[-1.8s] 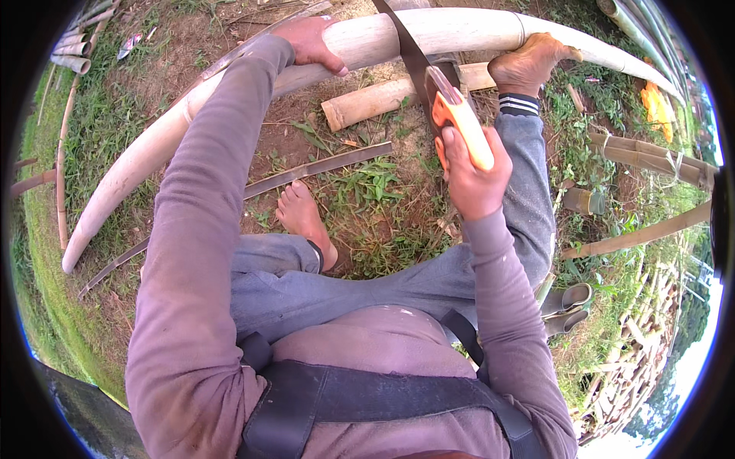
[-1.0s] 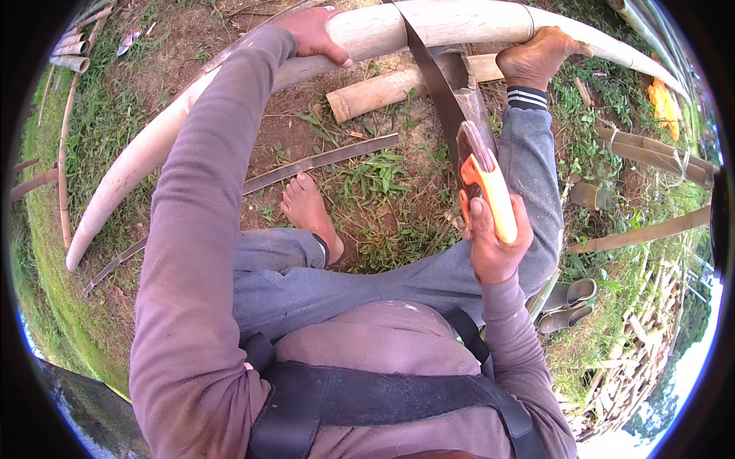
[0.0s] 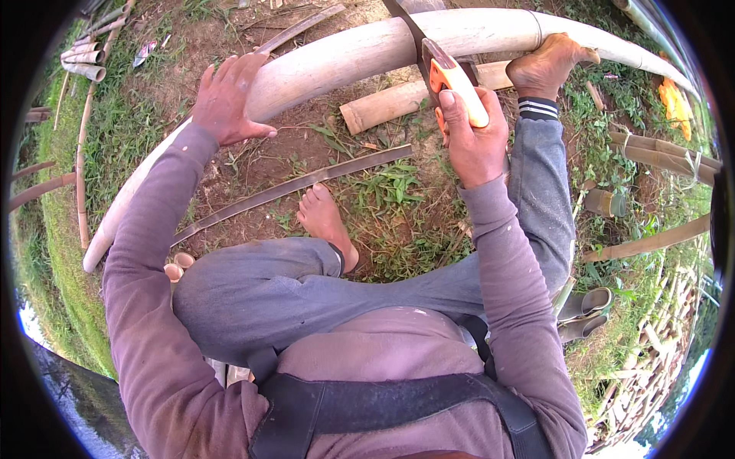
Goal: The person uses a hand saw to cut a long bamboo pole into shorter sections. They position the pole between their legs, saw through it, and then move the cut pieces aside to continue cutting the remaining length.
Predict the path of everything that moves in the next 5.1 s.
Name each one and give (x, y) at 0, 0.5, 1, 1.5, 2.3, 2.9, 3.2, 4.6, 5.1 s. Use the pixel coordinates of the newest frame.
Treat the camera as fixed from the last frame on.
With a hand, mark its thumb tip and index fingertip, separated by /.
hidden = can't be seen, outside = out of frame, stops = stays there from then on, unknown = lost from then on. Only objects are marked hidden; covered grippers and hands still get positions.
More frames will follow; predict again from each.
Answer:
hand saw with orange handle: (431, 55) (436, 61) (459, 149) (463, 136) (435, 64) (433, 65) (439, 71) (433, 39) (430, 44)
long pale bamboo pole: (396, 41) (386, 44) (378, 46) (383, 37) (382, 38) (383, 35) (385, 36) (391, 37) (394, 35)
left hand: (270, 117)/(263, 49) (241, 133)/(222, 80) (233, 135)/(221, 84) (236, 137)/(225, 83) (234, 134)/(225, 78) (235, 131)/(227, 76) stops
right hand: (442, 93)/(454, 93) (457, 95)/(463, 100) (477, 221)/(483, 214) (475, 196)/(483, 195) (448, 113)/(456, 119) (444, 116)/(456, 121) (452, 119)/(462, 120) (451, 56)/(462, 44) (450, 67)/(463, 54)

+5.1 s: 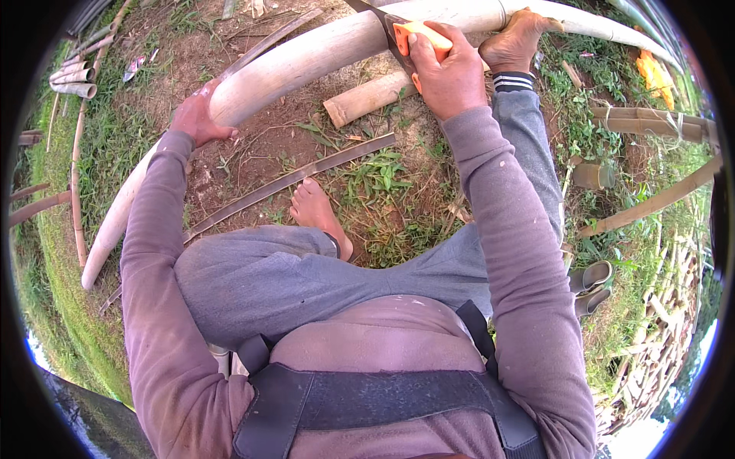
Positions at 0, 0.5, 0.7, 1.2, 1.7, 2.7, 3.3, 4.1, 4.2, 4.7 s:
hand saw with orange handle: (397, 32) (396, 35) (452, 110) (457, 118) (419, 66) (402, 40) (441, 92) (403, 48) (423, 93) (440, 126)
right hand: (417, 50)/(429, 38) (413, 53)/(426, 40) (478, 143)/(491, 113) (479, 156)/(495, 127) (439, 98)/(452, 73) (420, 57)/(433, 43) (473, 124)/(482, 99) (421, 87)/(432, 89) (446, 138)/(453, 135) (451, 165)/(459, 161)

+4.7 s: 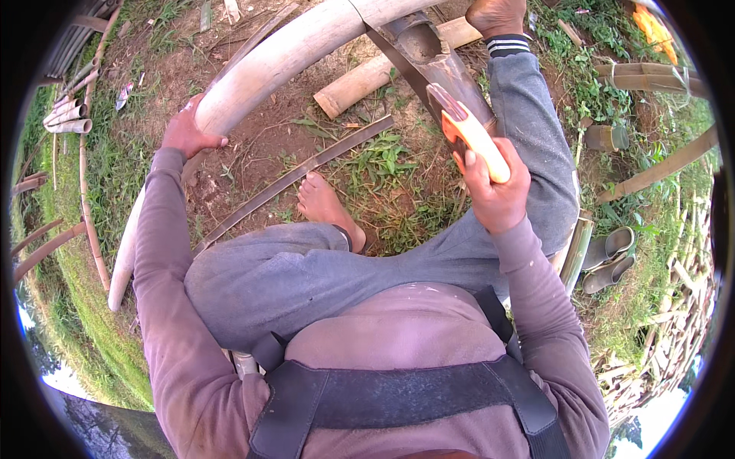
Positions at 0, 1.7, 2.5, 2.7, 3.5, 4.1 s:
hand saw with orange handle: (440, 103) (430, 78) (418, 57) (403, 42) (434, 68) (426, 89)
left hand: (222, 140)/(207, 92) (231, 145)/(210, 99) (225, 142)/(208, 92) (228, 140)/(211, 90) (229, 136)/(213, 87) (238, 130)/(211, 81)
right hand: (455, 144)/(465, 139) (457, 100)/(461, 99) (439, 77)/(447, 81) (431, 61)/(441, 66) (464, 103)/(471, 104) (441, 134)/(447, 133)

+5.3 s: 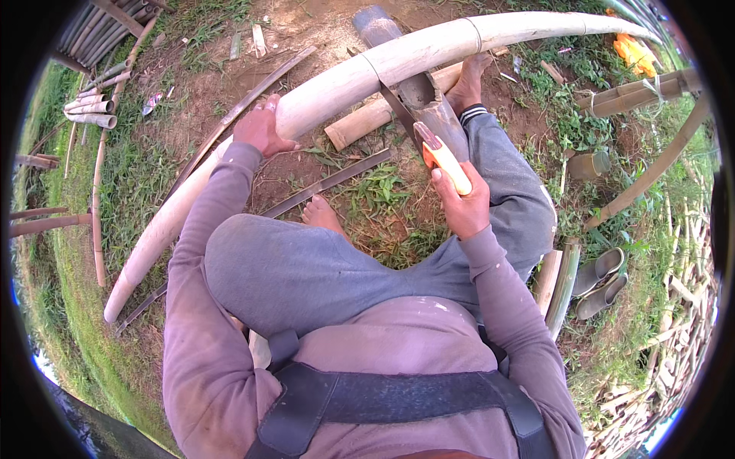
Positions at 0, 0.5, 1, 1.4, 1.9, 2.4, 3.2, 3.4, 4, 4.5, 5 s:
hand saw with orange handle: (421, 133) (468, 59) (409, 94) (434, 141) (439, 162) (438, 161) (394, 67) (442, 162) (433, 141) (429, 130) (423, 119)
long pale bamboo pole: (373, 69) (371, 47) (375, 59) (372, 58) (374, 57) (384, 57) (392, 50) (378, 58) stops
left hand: (293, 147)/(275, 94) (278, 129)/(265, 78) (286, 135)/(267, 83) (285, 141)/(264, 90) (280, 142)/(259, 91) stops
right hand: (434, 172)/(440, 175) (493, 120)/(491, 119) (429, 129)/(436, 132) (446, 181)/(458, 180) (447, 205)/(461, 202) (441, 199)/(454, 195) (396, 103)/(407, 105) (450, 207)/(462, 206) (445, 180)/(457, 181) (438, 169)/(451, 170) (434, 166)/(445, 165)

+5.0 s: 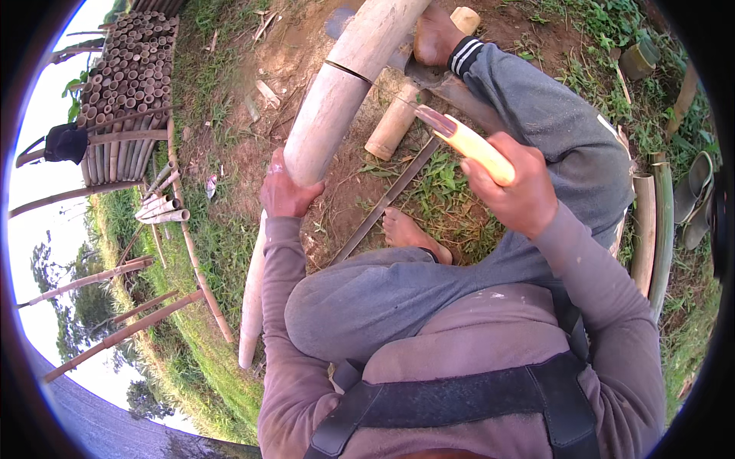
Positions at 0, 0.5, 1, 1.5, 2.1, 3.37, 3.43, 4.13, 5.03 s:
hand saw with orange handle: (425, 115) (410, 106) (387, 86) (367, 72) (421, 117) (443, 170) stops
long pale bamboo pole: (350, 69) (350, 69) (349, 63) (348, 59) (343, 68) outside stops
shorter pale bamboo section: hidden hidden hidden hidden hidden (296, 269) (296, 266) (276, 308) (370, 405)
left hand: (321, 182)/(285, 148) (322, 182)/(287, 147) (323, 181)/(288, 148) (324, 177)/(287, 141) (316, 180)/(281, 149) (273, 331)/(280, 309) (272, 328)/(270, 300) (269, 374)/(262, 339) (344, 401)/(349, 417)
right hand: (459, 161)/(474, 152) (445, 147)/(462, 140) (422, 132)/(439, 125) (399, 111)/(420, 106) (445, 161)/(462, 152) (420, 53)/(419, 53) (443, 21)/(436, 23) outside (326, 348)/(294, 346)

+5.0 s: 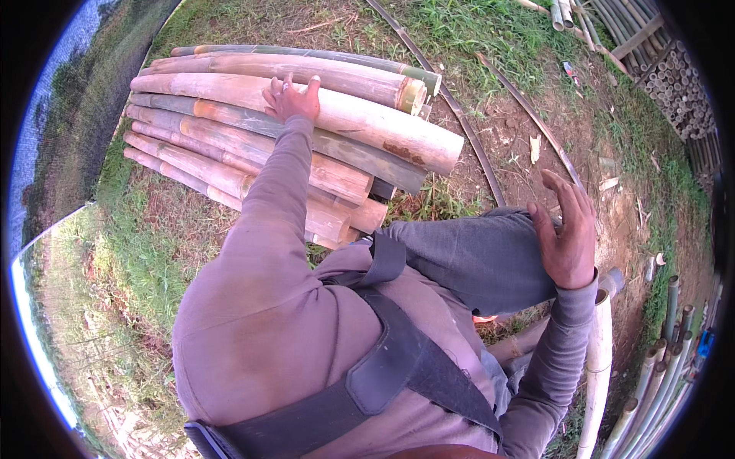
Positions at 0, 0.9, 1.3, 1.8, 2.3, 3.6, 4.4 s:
hand saw with orange handle: (487, 318) (523, 294) (528, 287) (520, 293) stops
long pale bamboo pole: (597, 384) (597, 384) (597, 384) (594, 410) (598, 396) (601, 338) (602, 277)
shorter pale bamboo section: (301, 106) (332, 106) hidden hidden hidden hidden hidden
left hand: (322, 78)/(288, 71) (420, 114)/(434, 87) (593, 269)/(614, 251) (597, 312)/(604, 295) (590, 287)/(601, 268) (504, 26)/(499, 40) (521, 51)/(515, 53)
right hand: (538, 207)/(552, 174) (505, 311)/(505, 312) (488, 298)/(490, 297) (489, 312)/(489, 314) (565, 379)/(555, 365) (601, 385)/(607, 357) (616, 332)/(609, 306)

